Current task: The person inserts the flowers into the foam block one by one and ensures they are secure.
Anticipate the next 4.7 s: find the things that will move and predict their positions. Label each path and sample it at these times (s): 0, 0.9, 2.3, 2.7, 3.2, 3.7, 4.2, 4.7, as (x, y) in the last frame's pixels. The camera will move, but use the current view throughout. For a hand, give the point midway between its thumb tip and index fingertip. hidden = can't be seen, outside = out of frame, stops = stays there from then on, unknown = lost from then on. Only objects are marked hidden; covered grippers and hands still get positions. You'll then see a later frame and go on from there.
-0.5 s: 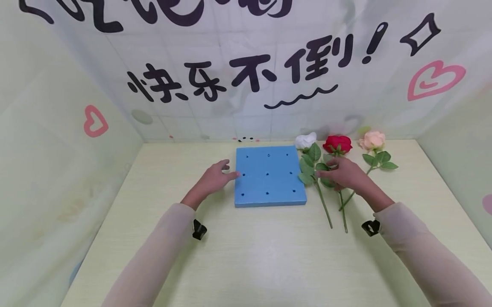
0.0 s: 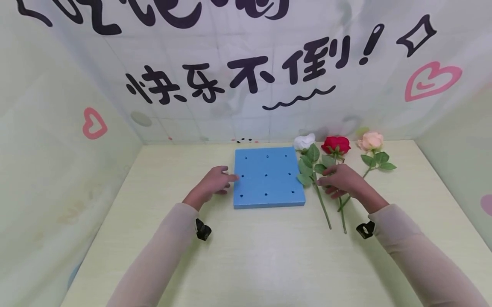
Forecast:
white artificial rose: (312, 169) (312, 169) (314, 166) (310, 161) (302, 156) (292, 142) (283, 128) (273, 122)
left hand: (226, 172) (230, 179) stops
right hand: (310, 179) (306, 189) (309, 184) (304, 180) (300, 176) (288, 164) (279, 153) (269, 146)

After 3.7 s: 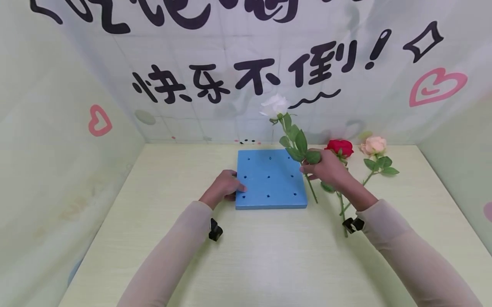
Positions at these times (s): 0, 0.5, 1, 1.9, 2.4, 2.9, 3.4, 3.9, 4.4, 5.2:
white artificial rose: (296, 144) (288, 130) (278, 124) (260, 119) (252, 116) (245, 114) (239, 114) (236, 115) (234, 117) (235, 120)
right hand: (291, 166) (283, 155) (273, 148) (255, 143) (247, 140) (240, 138) (235, 137) (230, 137) (229, 138) (231, 141)

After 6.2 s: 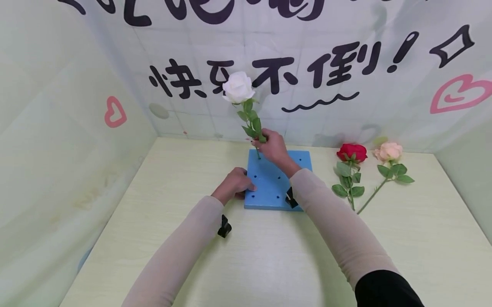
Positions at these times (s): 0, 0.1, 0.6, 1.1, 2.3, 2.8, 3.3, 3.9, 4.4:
right hand: (245, 141) (245, 141) (245, 141) (246, 143) (265, 136) (285, 136) (301, 137) (319, 142) (332, 151)

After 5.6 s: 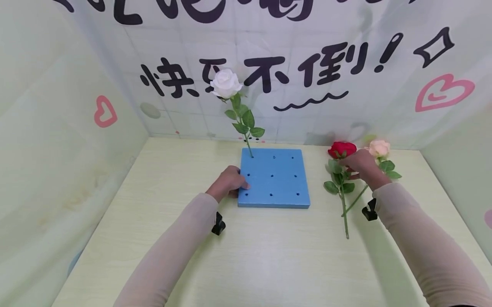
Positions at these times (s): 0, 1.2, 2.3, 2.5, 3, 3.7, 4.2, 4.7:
red artificial rose: (341, 180) (340, 180) (343, 179) (345, 176) (347, 171) (343, 159) (340, 151) (330, 141)
right hand: (330, 163) (325, 171) (329, 167) (331, 165) (333, 160) (330, 144) (328, 136) (320, 128)

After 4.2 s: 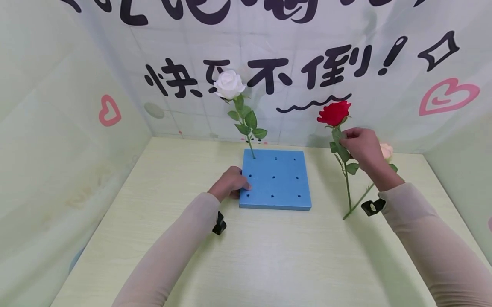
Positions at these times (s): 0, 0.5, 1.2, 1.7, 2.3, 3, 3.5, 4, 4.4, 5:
red artificial rose: (342, 153) (333, 144) (321, 135) (317, 125) (304, 118) (291, 115) (284, 113) (281, 114) (278, 116) (277, 116)
right hand: (331, 138) (323, 130) (314, 122) (308, 112) (296, 107) (286, 104) (278, 103) (274, 105) (271, 108) (270, 109)

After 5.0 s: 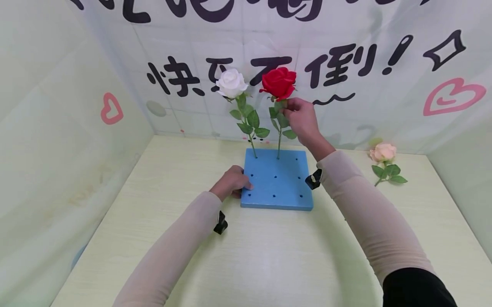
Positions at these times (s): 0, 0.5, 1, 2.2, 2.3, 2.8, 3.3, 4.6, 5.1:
right hand: (273, 108) (269, 108) (267, 107) (271, 107) (272, 107) (282, 107) (312, 111) (365, 140) (374, 155)

